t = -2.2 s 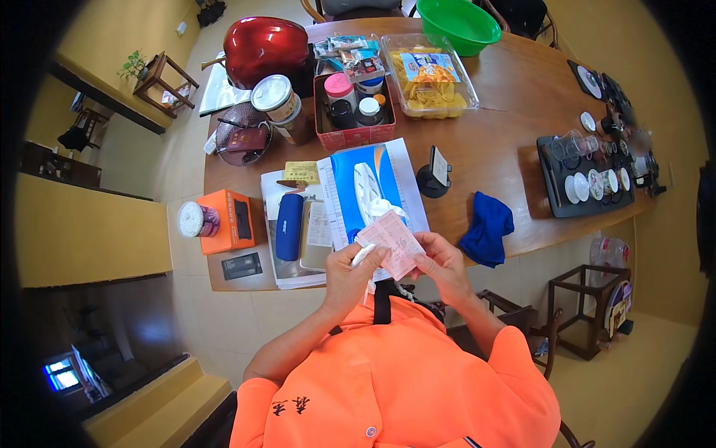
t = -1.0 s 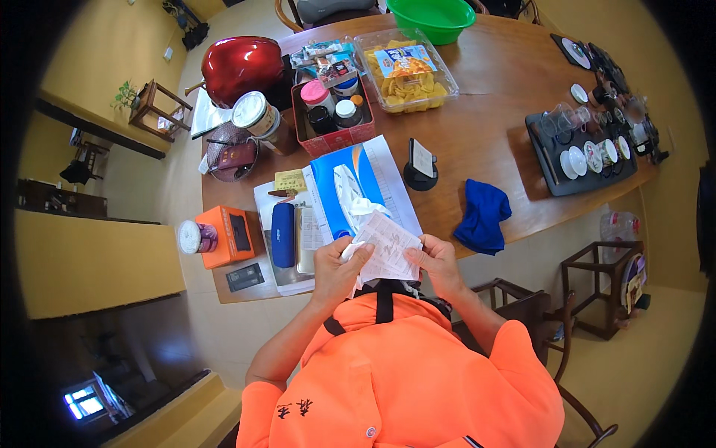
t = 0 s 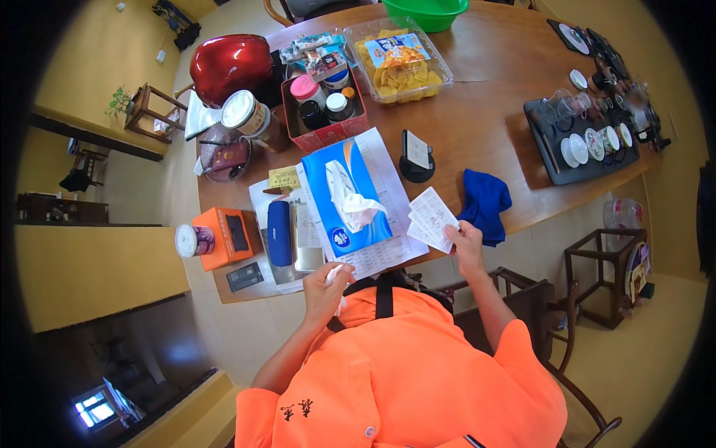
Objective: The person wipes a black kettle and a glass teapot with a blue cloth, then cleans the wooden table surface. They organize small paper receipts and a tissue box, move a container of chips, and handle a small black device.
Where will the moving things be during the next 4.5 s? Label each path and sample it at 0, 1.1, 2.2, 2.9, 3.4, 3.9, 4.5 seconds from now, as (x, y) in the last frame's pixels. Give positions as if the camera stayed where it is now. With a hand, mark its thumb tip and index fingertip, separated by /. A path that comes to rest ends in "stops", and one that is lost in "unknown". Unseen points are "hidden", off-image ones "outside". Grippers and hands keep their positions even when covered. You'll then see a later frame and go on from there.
small paper receipts: (432, 220) (410, 198) (416, 214) (416, 212) (418, 212) (416, 192) (415, 141)
crumpled white tissue: (335, 276) (334, 281) (375, 220) (386, 224) (395, 226) (390, 206) (381, 148)
left hand: (347, 267)/(351, 269) (345, 275)/(351, 277) (392, 217)/(395, 188) (400, 222)/(397, 192) (409, 224)/(410, 196) (404, 203)/(405, 175) (393, 150)/(399, 121)
right hand: (446, 226)/(445, 230) (424, 204)/(425, 209) (434, 208)/(430, 202) (433, 190)/(425, 187) (439, 187)/(435, 192) (449, 182)/(435, 188) (454, 196)/(446, 194)

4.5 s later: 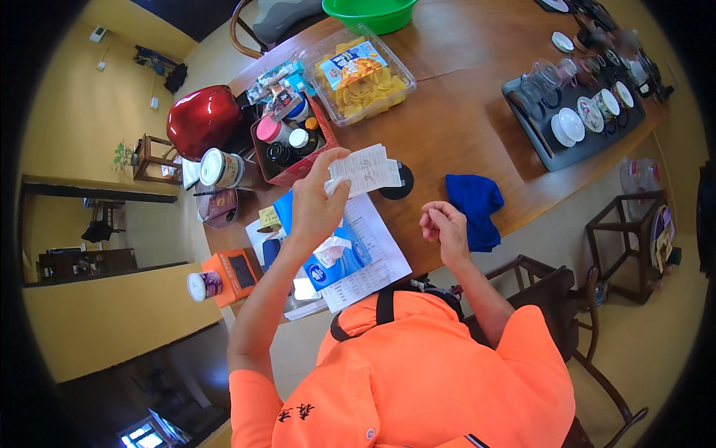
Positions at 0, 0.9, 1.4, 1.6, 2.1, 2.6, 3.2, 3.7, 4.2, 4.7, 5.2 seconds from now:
small paper receipts: (366, 170) (397, 200) (396, 204) (395, 205) (396, 213) (399, 210) (408, 131) stops
crumpled white tissue: (332, 186) (364, 209) (359, 208) (358, 207) (362, 207) (365, 196) (311, 209) (298, 227) (291, 239) (279, 255) (268, 334)
blue cloth: (475, 208) (475, 208) (475, 208) (475, 208) (475, 208) (475, 208) (475, 208) (475, 208) (475, 208) (475, 208) (460, 213)
left hand: (344, 185)/(345, 154) (384, 211)/(378, 180) (377, 203)/(376, 204) (376, 200)/(372, 204) (379, 204)/(376, 207) (384, 195)/(380, 193) (326, 197)/(338, 196) (311, 215)/(325, 213) (302, 229)/(317, 227) (287, 245)/(304, 242) (258, 313)/(263, 308)
right hand: (432, 208)/(424, 208) (418, 198)/(418, 208) (418, 202)/(417, 211) (416, 205)/(415, 214) (420, 217)/(419, 224) (419, 218)/(416, 220) (418, 138)/(418, 142) (421, 141)/(428, 143) (423, 142)/(435, 141) (432, 145)/(446, 136) (455, 222)/(453, 199)

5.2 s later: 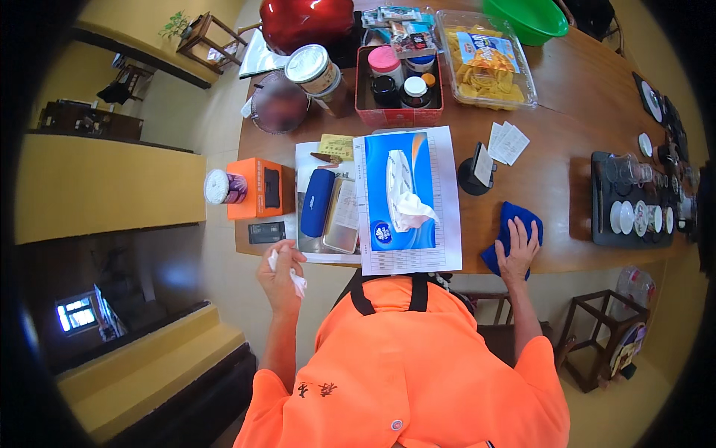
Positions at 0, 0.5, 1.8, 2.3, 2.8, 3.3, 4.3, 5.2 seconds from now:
crumpled white tissue: (286, 272) (285, 253) (266, 279) (255, 236) (272, 227) (216, 245) (217, 260) (242, 272)
blue cloth: (515, 235) (515, 228) (418, 276) (351, 308) (308, 310) (296, 252) (288, 225) (288, 225)
flat black packet: (266, 232) (266, 232) (266, 232) (269, 229) (284, 229) (229, 245) (236, 257) (261, 282)
left hand: (285, 245)/(291, 241) (293, 243)/(297, 241) (272, 279)/(277, 277) (261, 237)/(254, 223) (275, 235)/(269, 220) (226, 251)/(227, 245) (226, 263)/(229, 258) (252, 276)/(249, 266)
right hand: (502, 240)/(513, 219) (509, 227)/(513, 208) (413, 280)/(426, 263) (346, 311)/(354, 292) (298, 314)/(308, 299) (275, 259)/(275, 241) (259, 256)/(255, 243) (276, 277)/(278, 275)

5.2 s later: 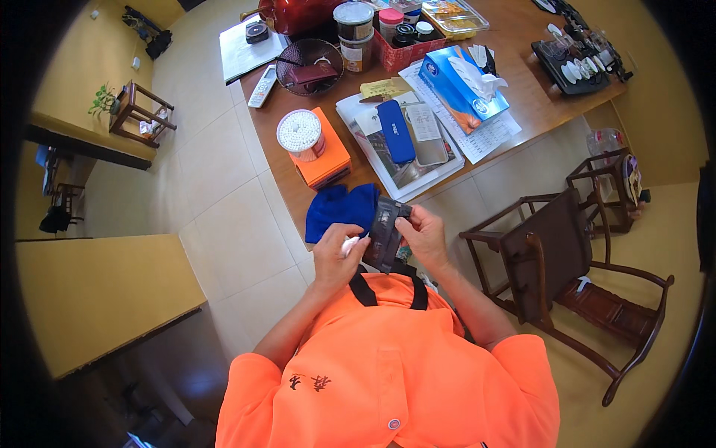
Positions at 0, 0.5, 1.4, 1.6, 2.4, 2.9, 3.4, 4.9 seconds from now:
crumpled white tissue: (350, 245) (375, 243) (382, 244) (380, 243) (392, 242) (386, 238) (392, 234) (388, 225)
flat black packet: (386, 235) (388, 243) (389, 254) (391, 257) (394, 260) (403, 261) (411, 265) (417, 252)
left hand: (366, 241)/(358, 231) (378, 239)/(375, 233) (382, 242)/(381, 233) (384, 241)/(382, 233) (392, 241)/(388, 235) (393, 237)/(392, 235) (398, 233)/(394, 232) (396, 226)/(395, 229)
right hand: (397, 221)/(396, 221) (390, 233)/(392, 230) (394, 242)/(395, 238) (398, 242)/(397, 232) (400, 241)/(402, 239) (408, 235)/(408, 236) (411, 238)/(411, 238) (410, 231)/(408, 229)

